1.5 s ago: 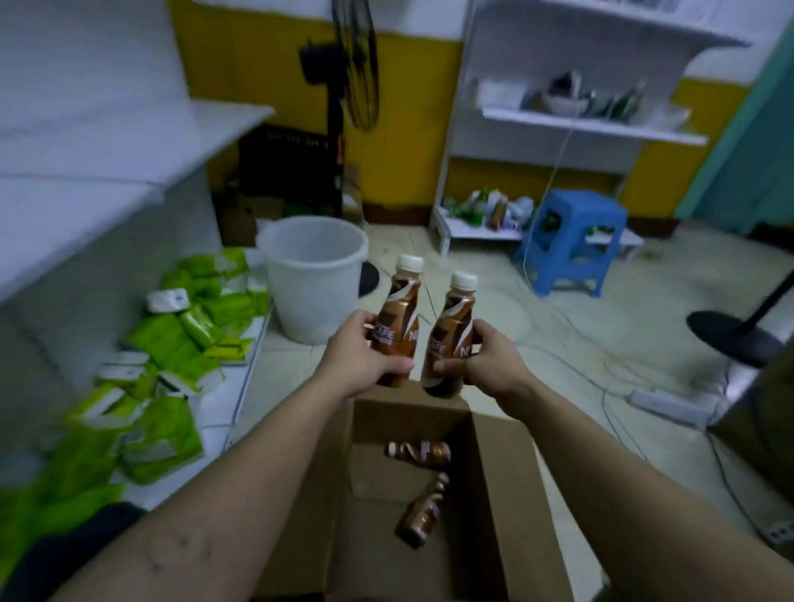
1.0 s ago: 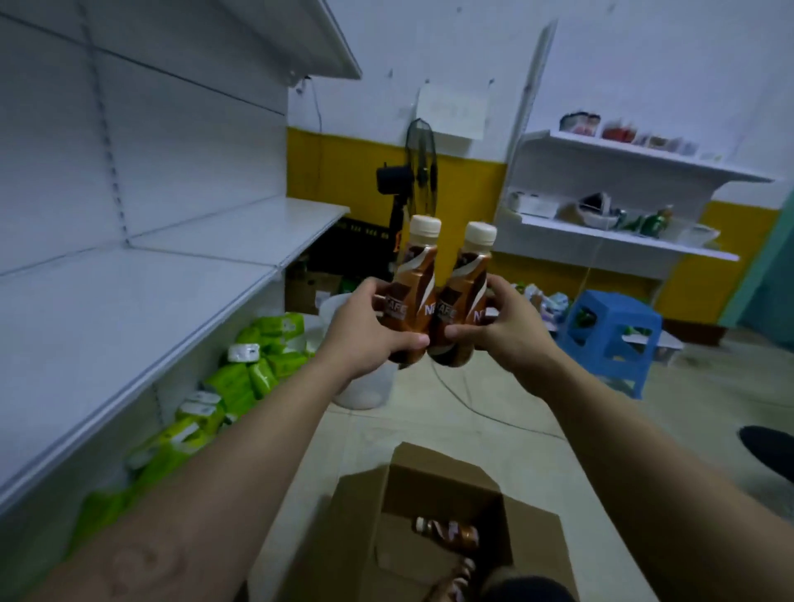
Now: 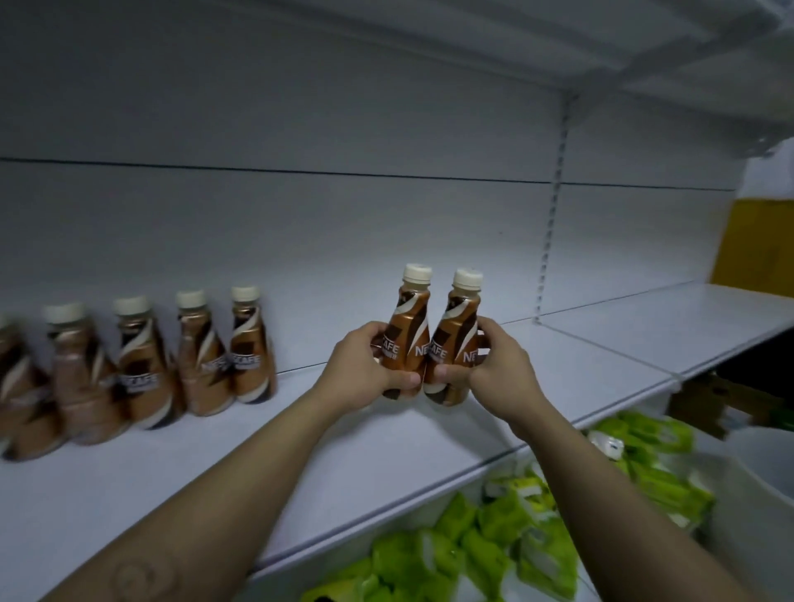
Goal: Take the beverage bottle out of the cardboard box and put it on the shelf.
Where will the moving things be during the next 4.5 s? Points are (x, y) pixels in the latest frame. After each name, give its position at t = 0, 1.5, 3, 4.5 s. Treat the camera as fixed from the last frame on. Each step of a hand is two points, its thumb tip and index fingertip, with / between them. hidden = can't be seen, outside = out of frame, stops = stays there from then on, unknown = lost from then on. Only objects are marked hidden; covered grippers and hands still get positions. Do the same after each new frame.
brown Nescafe bottle: (406, 331) (280, 331) (303, 358) hidden
brown Nescafe bottle: (454, 338) (311, 327) (347, 352) hidden
left hand: (421, 381)/(402, 334) (301, 365)/(288, 352) (726, 485)/(700, 390) outside
right hand: (435, 372)/(456, 325) (310, 373)/(338, 315) (711, 489)/(765, 419) outside

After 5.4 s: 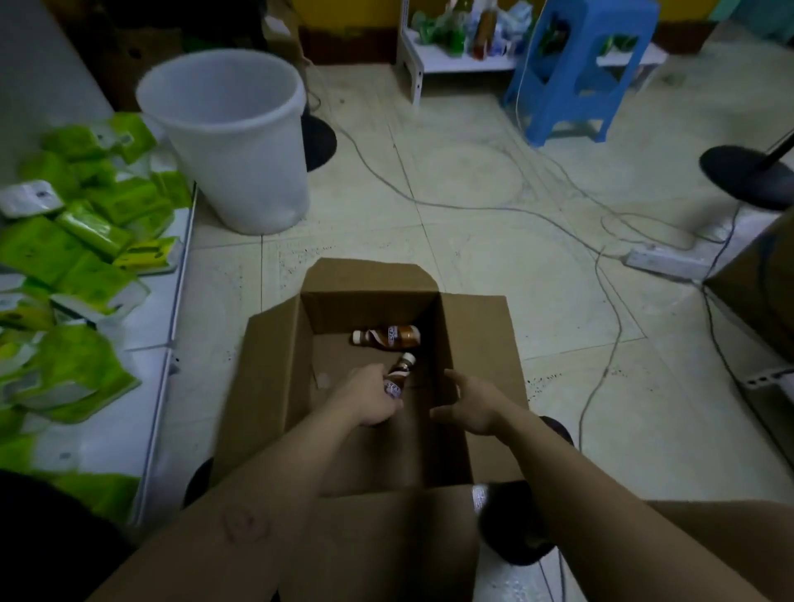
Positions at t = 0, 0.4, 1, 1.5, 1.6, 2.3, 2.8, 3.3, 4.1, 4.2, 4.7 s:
brown Nescafe bottle: (396, 379) (402, 388) (402, 422) (358, 414) (355, 414) (286, 305) outside hidden hidden hidden hidden
brown Nescafe bottle: (388, 336) (388, 336) (379, 335) (394, 385) (395, 385) (348, 279) hidden hidden hidden hidden hidden
left hand: (403, 401)/(388, 379) (401, 391)/(387, 386) (395, 428)/(378, 419) (366, 404)/(349, 406) (363, 410)/(344, 405) (299, 362)/(251, 327) unknown
right hand: (430, 411)/(447, 367) (398, 367)/(402, 349) (397, 353)/(393, 325) (391, 409)/(412, 389) (389, 409)/(410, 393) (330, 330)/(360, 284) unknown

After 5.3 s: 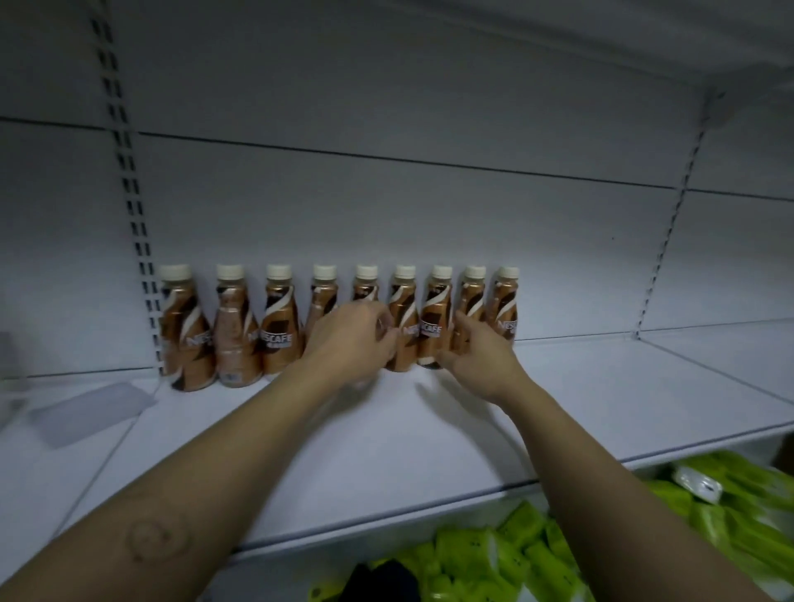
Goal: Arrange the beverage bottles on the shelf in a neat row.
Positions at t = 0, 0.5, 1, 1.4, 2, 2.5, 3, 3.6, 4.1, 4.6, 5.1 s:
brown Nescafe bottle: (185, 330) (185, 330) (176, 326) (178, 325) (179, 325) (180, 326) (173, 325) (177, 326) (180, 326) (179, 325) (173, 311)
left hand: (399, 325)/(391, 326) (177, 288)/(168, 276) (209, 335)/(172, 309) (205, 345)/(175, 311) (191, 346)/(179, 306) (200, 345)/(184, 306) (201, 356)/(171, 312) (197, 358)/(174, 309) (198, 357)/(177, 308) (204, 341)/(171, 297) (257, 277)/(230, 248)
right hand: (431, 350)/(431, 325) (255, 341)/(267, 295) (213, 310)/(244, 280) (209, 325)/(241, 276) (204, 299)/(242, 287) (217, 307)/(233, 278) (215, 325)/(232, 285) (222, 330)/(236, 276) (218, 336)/(238, 273) (239, 293)/(265, 246) (270, 304)/(289, 267)

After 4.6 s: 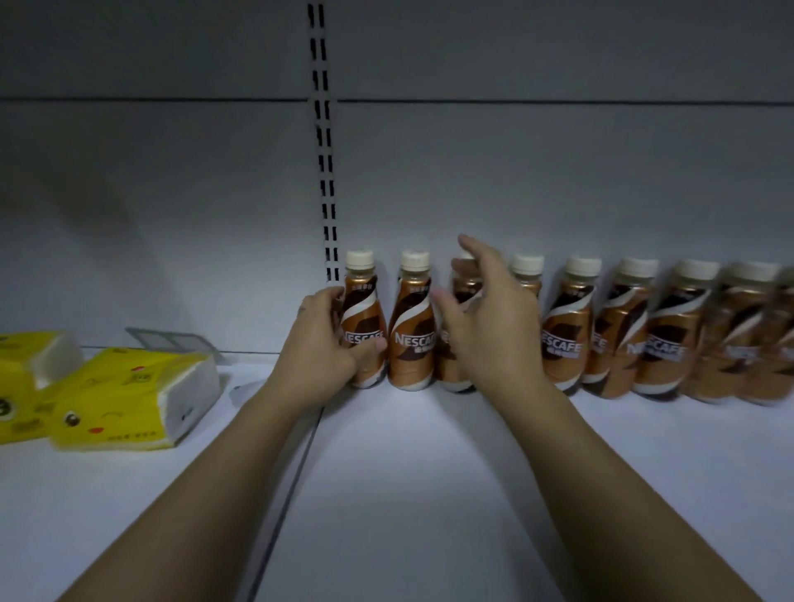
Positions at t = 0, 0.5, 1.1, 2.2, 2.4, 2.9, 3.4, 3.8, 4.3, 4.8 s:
brown Nescafe bottle: (412, 323) (415, 326) (411, 325) (418, 276) stops
brown Nescafe bottle: (526, 285) (526, 285) (526, 285) (526, 285) (517, 326) (513, 325) (511, 328) (510, 326) (516, 328) (514, 336)
left hand: (384, 339)/(350, 287) (446, 270)/(416, 234) (432, 264)/(417, 236) (487, 255)/(472, 200) (494, 262)/(485, 230) (494, 264)/(478, 248) (480, 335)/(446, 246) (467, 362)/(450, 259) (490, 319)/(485, 246) (548, 285)/(533, 249)
right hand: (432, 291)/(463, 233) (459, 303)/(482, 258) (463, 307)/(482, 268) (543, 263)/(552, 238) (508, 282)/(534, 260) (512, 295)/(511, 273) (500, 293)/(523, 273) (497, 291)/(526, 273) (552, 236)/(563, 216) (576, 282)/(607, 238)

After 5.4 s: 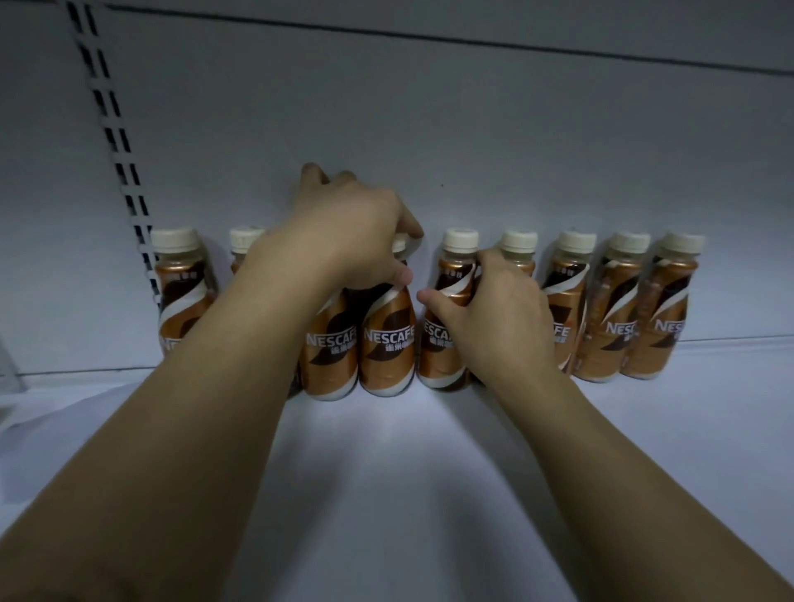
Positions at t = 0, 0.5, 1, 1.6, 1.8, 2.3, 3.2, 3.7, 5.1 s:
brown Nescafe bottle: (388, 329) (387, 334) (387, 331) (387, 329) (387, 329) (449, 346) stops
brown Nescafe bottle: (449, 313) (447, 314) (450, 315) (445, 313) (443, 313) (444, 313) (448, 330) (446, 331) (511, 326)
brown Nescafe bottle: (517, 258) (517, 258) (517, 258) (517, 258) (517, 258) (517, 258) (504, 313) (499, 313) (561, 311)
left hand: (417, 266)/(422, 218) (447, 234)/(455, 188) (408, 286)/(434, 224) (403, 277)/(431, 226) (401, 275)/(435, 221) (404, 269)/(436, 197) (462, 256)/(485, 217) (471, 257)/(489, 223) (550, 246)/(549, 201)
right hand: (422, 285)/(462, 264) (430, 291)/(456, 252) (439, 305)/(456, 259) (441, 312)/(460, 252) (438, 326)/(459, 257) (435, 331)/(450, 257) (494, 279)/(508, 267) (478, 277)/(512, 258) (567, 260)/(579, 250)

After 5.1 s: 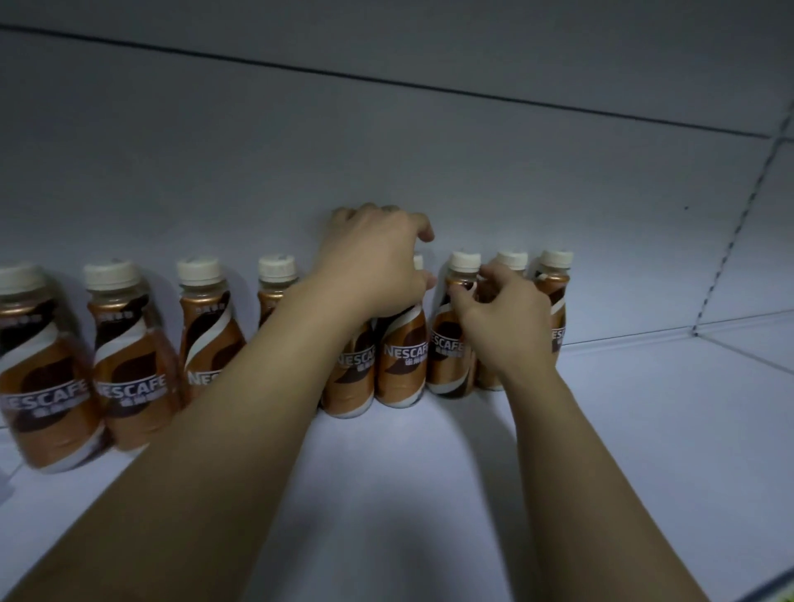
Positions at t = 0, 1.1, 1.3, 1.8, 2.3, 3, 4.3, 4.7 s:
brown Nescafe bottle: (454, 328) (449, 331) (451, 329) (452, 334) (453, 345) stops
brown Nescafe bottle: (509, 273) (509, 273) (509, 273) (509, 273) (500, 323) (497, 321) (503, 332) (495, 341)
brown Nescafe bottle: (551, 304) (551, 304) (551, 304) (551, 304) (551, 304) (551, 304) (570, 314) (614, 319)
left hand: (438, 267)/(437, 224) (420, 275)/(422, 239) (422, 277)/(423, 240) (450, 276)/(446, 223) (475, 308)/(485, 239) (477, 312)/(491, 236) (540, 251)/(546, 201) (573, 272)/(564, 242)
right hand: (456, 279)/(469, 269) (439, 282)/(458, 277) (447, 281)/(465, 270) (520, 202)/(513, 220) (500, 298)/(509, 282) (485, 304)/(512, 287) (540, 333)/(546, 293) (537, 328)/(543, 298)

